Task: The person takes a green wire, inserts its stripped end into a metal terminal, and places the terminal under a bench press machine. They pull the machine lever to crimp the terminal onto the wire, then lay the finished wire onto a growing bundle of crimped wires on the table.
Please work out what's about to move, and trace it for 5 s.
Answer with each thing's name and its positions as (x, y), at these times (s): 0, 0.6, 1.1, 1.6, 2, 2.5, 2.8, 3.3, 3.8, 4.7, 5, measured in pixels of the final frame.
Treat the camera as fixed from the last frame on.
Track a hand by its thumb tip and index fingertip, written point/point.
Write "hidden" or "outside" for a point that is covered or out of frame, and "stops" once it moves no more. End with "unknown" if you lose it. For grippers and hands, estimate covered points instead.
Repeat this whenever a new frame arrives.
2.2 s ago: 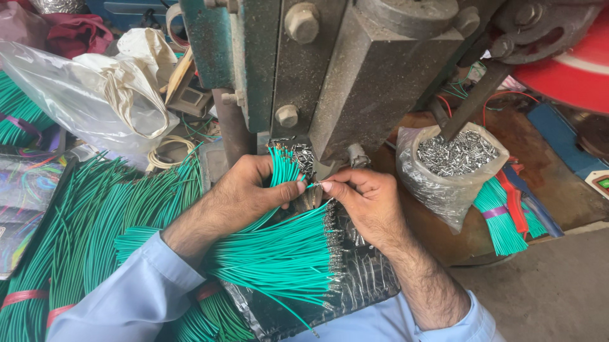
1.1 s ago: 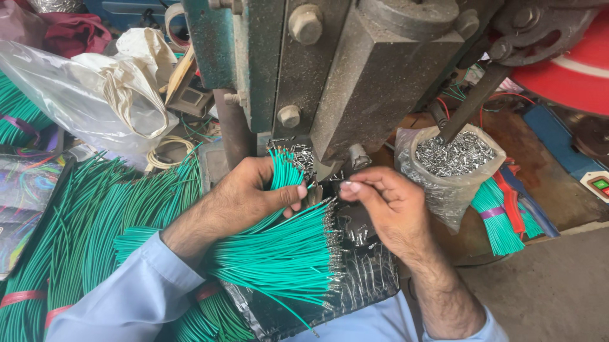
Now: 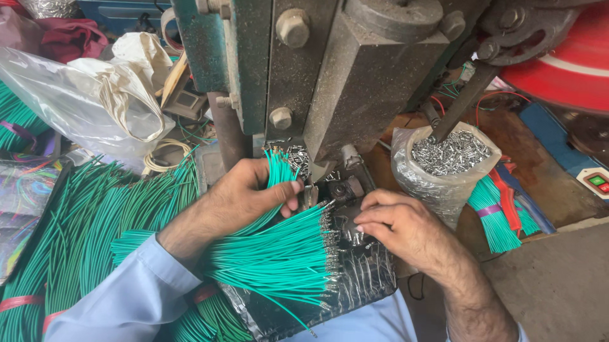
green wire: hidden (303, 184) (305, 187) (311, 200) hidden hidden hidden hidden hidden hidden hidden
green wire: hidden hidden hidden hidden hidden (303, 185) (305, 187) (310, 201) hidden hidden hidden
small metal terminal: (360, 229) (331, 179) (317, 184) (324, 200) hidden hidden hidden hidden hidden hidden hidden
left hand: (298, 190)/(299, 196) (299, 194)/(295, 199) (292, 196)/(296, 198) (299, 207)/(292, 197) (298, 200)/(298, 199) (293, 191)/(291, 194) (296, 191)/(295, 195) (304, 211)/(300, 199) (298, 194)/(295, 196) (302, 210)/(298, 197) (299, 195)/(298, 196)
right hand: (359, 226)/(355, 221) (344, 185)/(340, 177) (322, 186)/(318, 184) (343, 207)/(335, 201) (357, 204)/(350, 198) (327, 185)/(324, 180) (319, 187)/(316, 185) (347, 222)/(343, 216) (344, 193)/(336, 183) (350, 210)/(341, 203) (357, 225)/(356, 221)

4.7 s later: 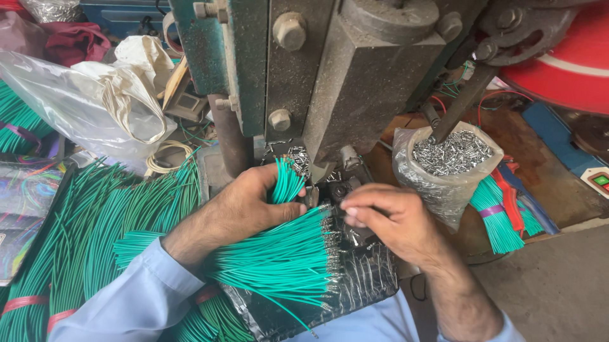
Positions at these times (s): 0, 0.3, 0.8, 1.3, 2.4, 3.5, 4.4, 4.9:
bunch of stripped green wires: (287, 183) (282, 176) (280, 176) (278, 175) (279, 173) (278, 176) (284, 183) (295, 204)
green wire: hidden hidden hidden hidden hidden (305, 189) (313, 205) hidden
left hand: (303, 212)/(299, 199) (300, 197)/(299, 198) (296, 194)/(294, 195) (297, 190)/(295, 196) (294, 190)/(294, 194) (299, 192)/(295, 194) (303, 212)/(299, 201) (304, 220)/(294, 214)
right hand: (351, 212)/(342, 205) (359, 227)/(358, 222) (332, 186)/(327, 181) (326, 193)/(322, 188) (323, 186)/(318, 181) (350, 192)/(343, 184) (362, 190)/(355, 185) (448, 163)/(446, 154)

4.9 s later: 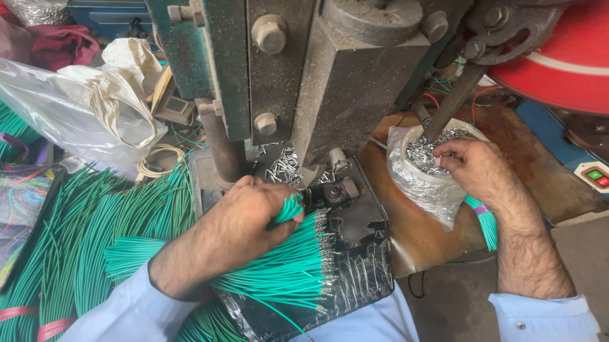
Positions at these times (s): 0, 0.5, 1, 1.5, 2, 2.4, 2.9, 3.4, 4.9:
bunch of stripped green wires: (288, 207) (281, 198) (274, 180) (275, 177) (272, 177) (274, 178) (274, 176) (273, 178) (278, 183)
green wire: hidden hidden hidden (300, 189) (297, 207) hidden hidden hidden hidden
handful of metal terminals: (440, 160) (384, 212) (353, 231) hidden hidden hidden hidden hidden hidden
left hand: (298, 224)/(288, 218) (292, 223)/(294, 216) (292, 201)/(290, 204) (290, 195)/(290, 198) (289, 194)/(292, 195) (293, 198)/(292, 198) (292, 192)/(290, 199) (291, 197)/(289, 197) (293, 205)/(292, 198)
right hand: (443, 161)/(442, 152) (397, 203)/(391, 200) (358, 193)/(350, 187) (317, 189)/(313, 185) (337, 199)/(330, 192) (353, 223)/(357, 218) (318, 188)/(315, 185) (336, 196)/(329, 191) (339, 204)/(330, 197)

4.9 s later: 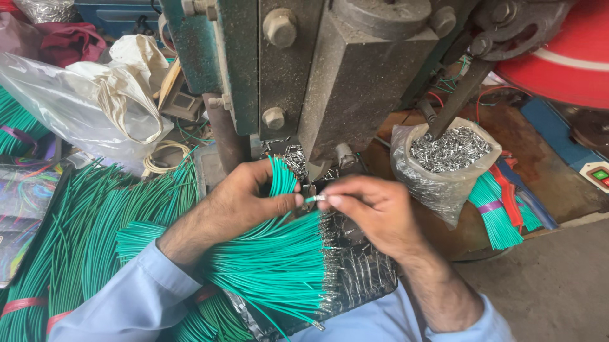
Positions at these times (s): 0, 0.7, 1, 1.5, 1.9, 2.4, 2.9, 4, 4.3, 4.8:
green wire: hidden hidden hidden hidden hidden hidden hidden (302, 187) (301, 190) (313, 207)
left hand: (297, 201)/(295, 194) (295, 192)/(296, 195) (294, 190)/(297, 191) (294, 190)/(295, 191) (297, 197)/(298, 197) (296, 194)/(298, 196) (293, 192)/(295, 193) (292, 192)/(296, 194) (293, 194)/(294, 198) (303, 213)/(301, 211)
right hand: (342, 201)/(333, 193) (344, 183)/(341, 178) (324, 182)/(320, 179) (326, 189)/(323, 184) (346, 228)/(340, 221) (331, 185)/(326, 178) (327, 191)/(323, 185) (323, 187)/(319, 181) (319, 191)/(318, 187) (410, 159)/(407, 151)

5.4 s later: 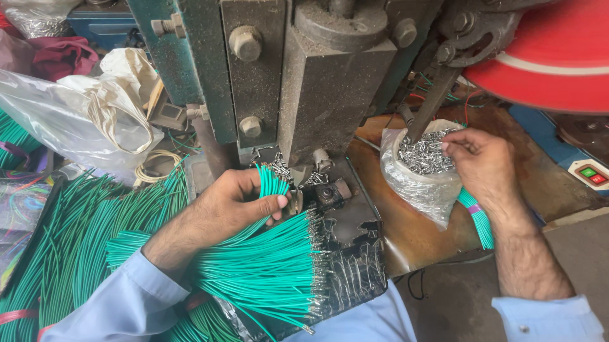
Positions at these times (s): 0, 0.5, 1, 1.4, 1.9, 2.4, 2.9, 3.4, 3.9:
handful of metal terminals: (444, 148) (349, 231) (342, 238) stops
right hand: (439, 149)/(436, 144) (368, 225)/(356, 216) (351, 215)/(348, 210) (325, 192)/(318, 185) (308, 188)/(305, 184) (339, 213)/(333, 207) (335, 191)/(328, 186) (309, 188)/(306, 184) (310, 189)/(307, 185)

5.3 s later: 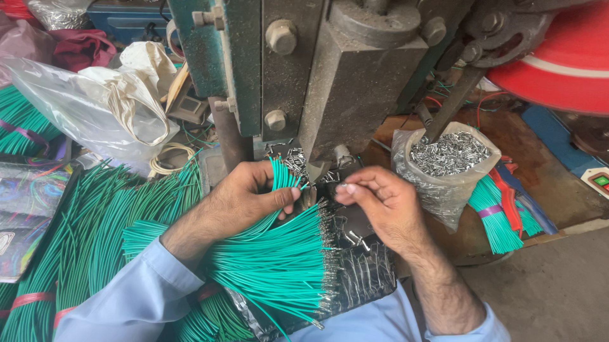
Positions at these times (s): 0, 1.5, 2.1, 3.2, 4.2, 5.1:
right hand: (349, 190)/(344, 185) (342, 190)/(335, 182) (320, 188)/(317, 184) (334, 186)/(330, 178) (359, 236)/(356, 229) (323, 189)/(318, 185)

